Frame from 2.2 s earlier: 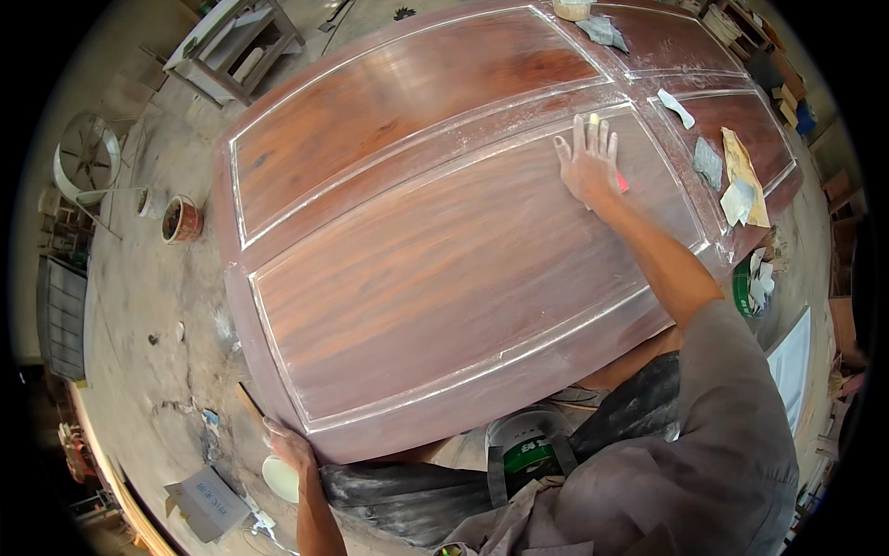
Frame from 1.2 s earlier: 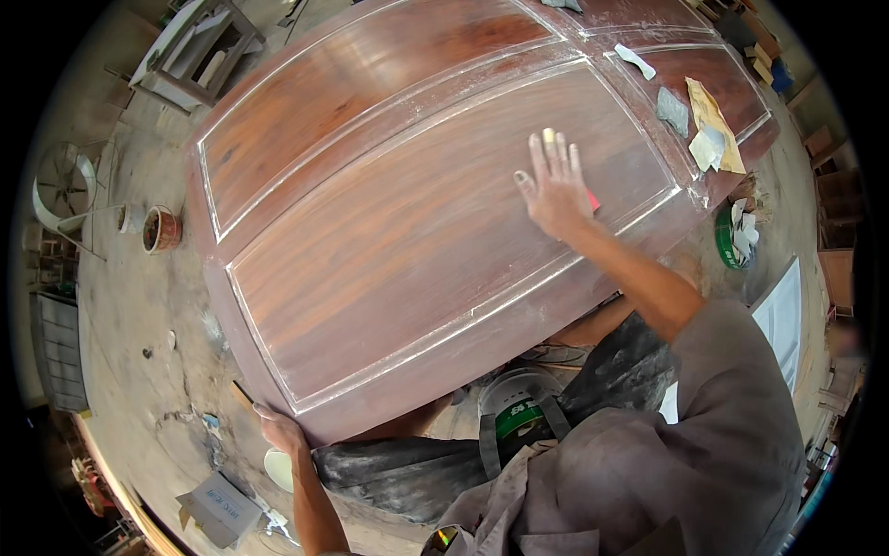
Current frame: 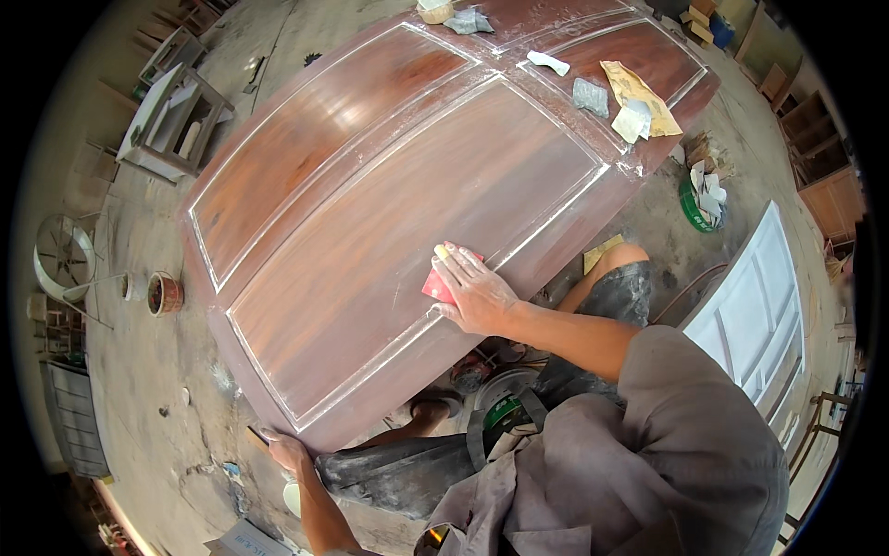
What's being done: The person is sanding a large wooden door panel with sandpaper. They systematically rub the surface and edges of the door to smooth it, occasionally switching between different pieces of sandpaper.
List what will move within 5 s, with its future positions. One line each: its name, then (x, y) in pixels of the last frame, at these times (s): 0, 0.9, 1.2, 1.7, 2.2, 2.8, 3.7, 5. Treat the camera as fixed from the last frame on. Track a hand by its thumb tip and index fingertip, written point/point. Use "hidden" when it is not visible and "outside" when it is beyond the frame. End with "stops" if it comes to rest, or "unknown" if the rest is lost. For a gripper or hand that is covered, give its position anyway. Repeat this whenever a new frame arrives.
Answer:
red sandpaper sheet: (442, 282) (516, 195) (519, 199) (556, 164) (515, 206) (548, 147) (395, 165) (356, 213)
left hand: (261, 427)/(273, 432) (262, 427)/(267, 431) (258, 431)/(269, 434) (261, 426)/(265, 433) (261, 429)/(268, 431) (268, 426)/(279, 432) (279, 425)/(297, 431) (276, 418)/(296, 425)
right hand: (439, 308)/(441, 258) (517, 215)/(523, 183) (517, 216)/(527, 181) (557, 176)/(565, 150) (519, 221)/(522, 190) (530, 158)/(537, 135) (390, 193)/(374, 173) (364, 237)/(345, 219)

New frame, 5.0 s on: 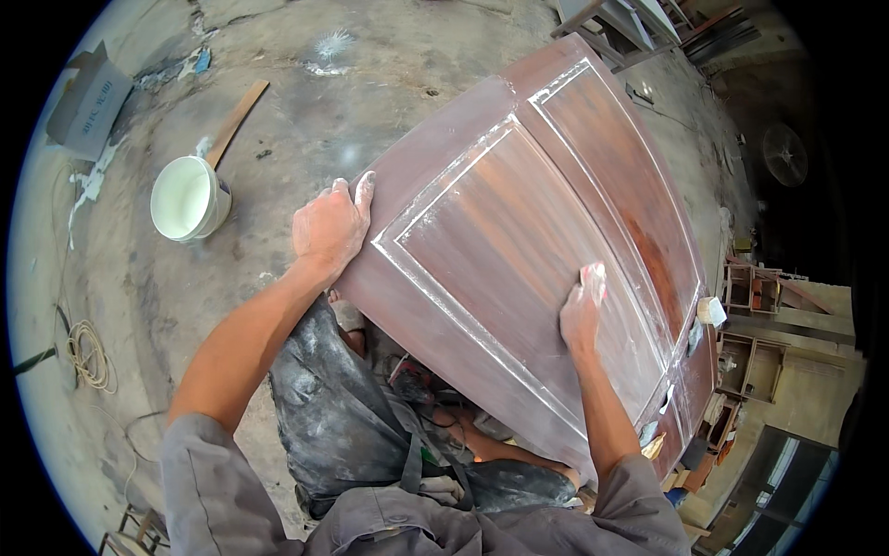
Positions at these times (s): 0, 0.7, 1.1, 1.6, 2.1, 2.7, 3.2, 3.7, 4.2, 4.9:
red sandpaper sheet: (599, 284) (503, 187) (605, 352) (597, 365) (549, 319) (558, 353) (494, 309) (435, 254) (388, 264) (603, 449)
left hand: (367, 180)/(342, 201) (380, 176)/(353, 196) (371, 179)/(342, 201) (365, 176)/(337, 199) (363, 171)/(333, 193) (366, 170)/(336, 189) (363, 171)/(333, 190) (376, 171)/(345, 189) (375, 166)/(346, 182) (331, 141)/(304, 148)
right hand: (575, 289)/(589, 267) (477, 209)/(495, 177) (583, 362)/(594, 338) (578, 381)/(591, 356) (534, 347)/(543, 316) (538, 379)/(550, 352) (474, 342)/(484, 305) (419, 290)/(424, 252) (346, 299)/(355, 254) (579, 454)/(598, 445)

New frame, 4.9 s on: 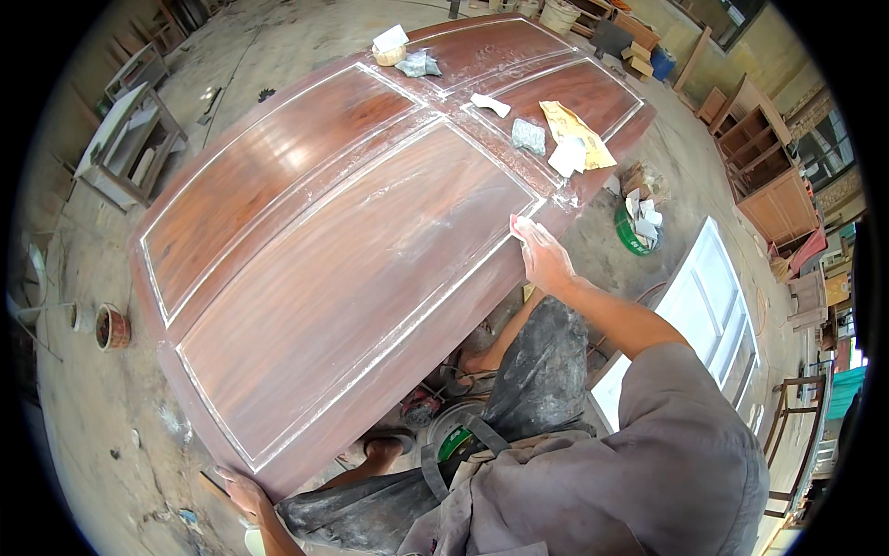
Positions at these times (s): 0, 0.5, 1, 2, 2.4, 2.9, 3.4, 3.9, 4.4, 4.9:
red sandpaper sheet: (518, 225) (576, 176) stops
gray abrasive pad: (528, 135) (528, 135) (498, 106) (397, 146) (347, 194) (224, 314) (321, 213) (205, 400) (182, 373) (309, 413)
left hand: (218, 468)/(230, 474) (216, 465)/(227, 472) (219, 474)/(234, 483) (226, 477)/(246, 488) (228, 466)/(248, 473) (233, 461)/(254, 468) (230, 457)/(252, 464) (229, 456)/(253, 463) (228, 451)/(253, 456) (224, 458)/(248, 464)
right hand: (525, 249)/(519, 223) (525, 156)/(541, 140) (499, 121)/(502, 107) (406, 156)/(404, 145) (354, 191)/(347, 183) (238, 304)/(225, 292) (330, 202)/(321, 196) (222, 384)/(208, 381) (196, 346)/(190, 349) (348, 399)/(325, 400)

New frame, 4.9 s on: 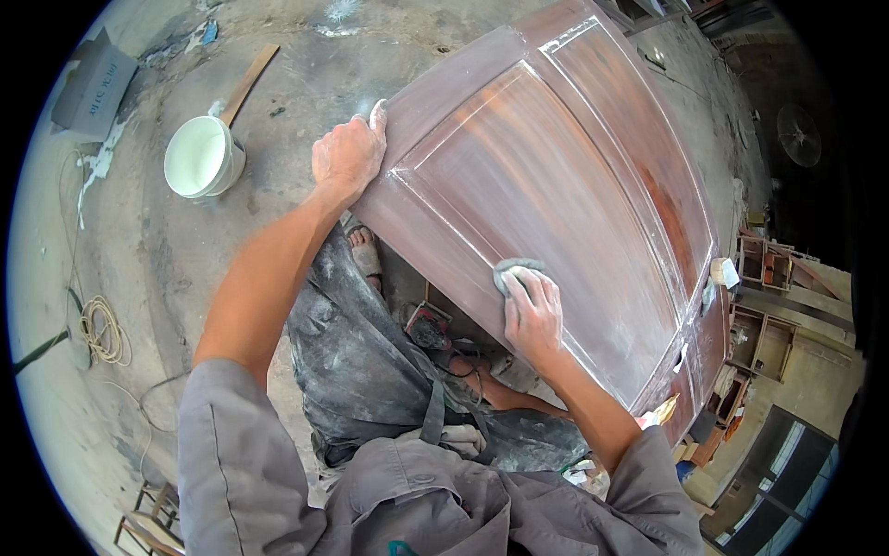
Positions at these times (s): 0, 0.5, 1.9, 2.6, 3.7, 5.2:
gray abrasive pad: (517, 272) (455, 224) (615, 418) (593, 397) (581, 383) (610, 390)
left hand: (385, 107)/(363, 136) (375, 104)/(348, 128) (347, 78)/(324, 75) (358, 80)/(320, 90) (370, 92)/(333, 109) (490, 139)/(461, 111)
right hand: (507, 300)/(506, 274) (441, 258)/(455, 232) (601, 413)/(615, 415) (570, 397)/(594, 389) (555, 390)/(585, 379) (598, 380)/(618, 389)

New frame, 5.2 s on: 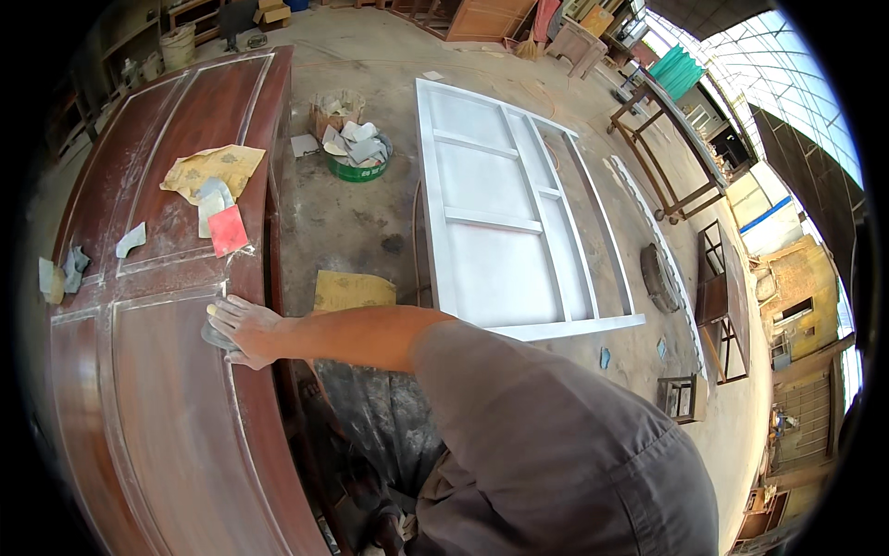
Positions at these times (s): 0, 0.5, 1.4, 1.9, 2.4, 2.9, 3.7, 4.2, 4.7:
gray abrasive pad: (217, 331) (199, 311) (146, 308) (120, 319) (189, 309) (183, 359) (169, 322) (160, 397) (157, 431)
right hand: (225, 364)/(206, 322) (216, 319)/(192, 305) (155, 318)/(138, 295) (133, 324)/(121, 298) (203, 339)/(188, 304) (199, 382)/(181, 340) (179, 362)/(165, 320) (172, 406)/(151, 365) (163, 424)/(141, 391)

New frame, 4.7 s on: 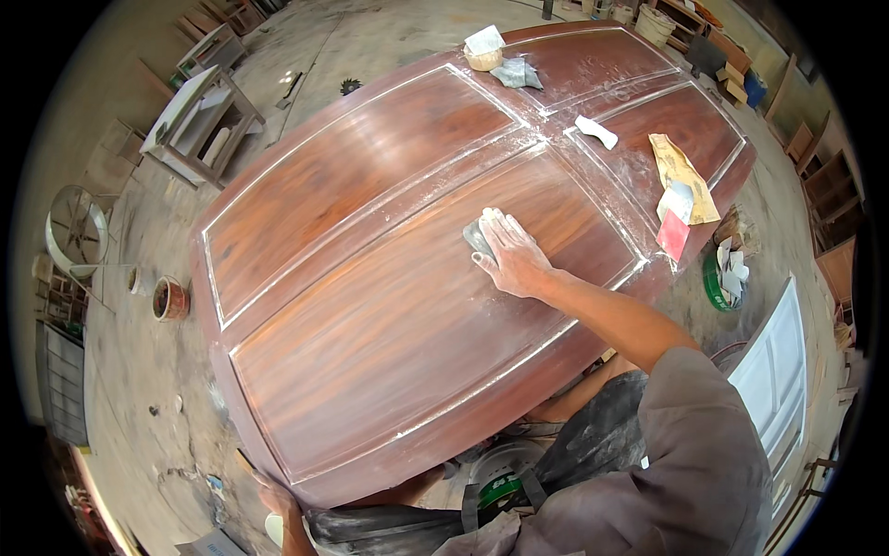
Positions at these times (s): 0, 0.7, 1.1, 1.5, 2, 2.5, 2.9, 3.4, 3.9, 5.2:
gray abrasive pad: (476, 236) (519, 176) (395, 280) (519, 203) (525, 205) (512, 236) (406, 330) (407, 369) (416, 417) (645, 312)
left hand: (255, 469)/(273, 481) (263, 465)/(280, 474) (261, 465)/(279, 474) (268, 465)/(286, 471) (267, 460)/(285, 465) (267, 463)/(283, 468) (267, 463)/(283, 469) (266, 464)/(283, 471) (264, 464)/(279, 468) (259, 456)/(270, 465)
right hand: (492, 244)/(505, 207) (497, 197)/(518, 166) (351, 249)/(355, 211) (469, 172)/(478, 145) (468, 172)/(478, 144) (456, 202)/(462, 172) (359, 293)/(352, 259) (366, 330)/(358, 293) (377, 375)/(364, 340) (624, 263)/(635, 230)

